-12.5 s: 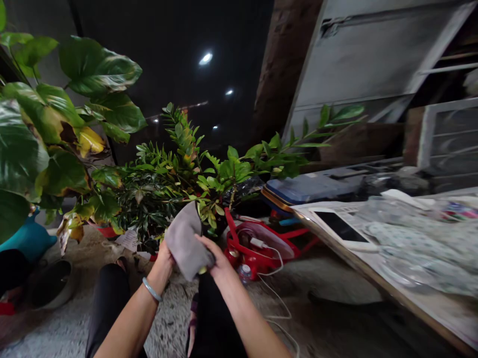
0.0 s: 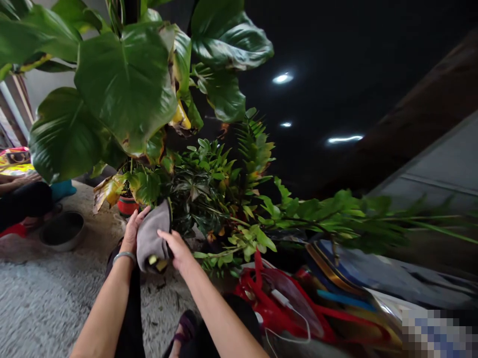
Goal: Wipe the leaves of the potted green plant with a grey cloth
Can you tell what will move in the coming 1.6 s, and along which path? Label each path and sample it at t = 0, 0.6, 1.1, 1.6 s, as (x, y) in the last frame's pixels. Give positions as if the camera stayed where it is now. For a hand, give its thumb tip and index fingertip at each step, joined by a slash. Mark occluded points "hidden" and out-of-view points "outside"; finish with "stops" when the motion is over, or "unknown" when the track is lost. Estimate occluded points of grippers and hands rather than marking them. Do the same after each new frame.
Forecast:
grey cloth: (154, 237) (164, 239) (154, 235) (190, 224)
right hand: (154, 229)/(155, 229) (167, 234)/(166, 232) (156, 232)/(156, 231) (193, 226)/(192, 226)

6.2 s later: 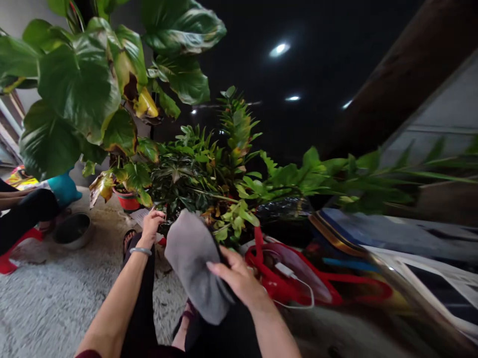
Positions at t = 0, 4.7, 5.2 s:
grey cloth: (196, 264) (192, 178) (187, 180)
right hand: (205, 260)/(200, 249) (190, 183)/(197, 179) (185, 181)/(191, 178)

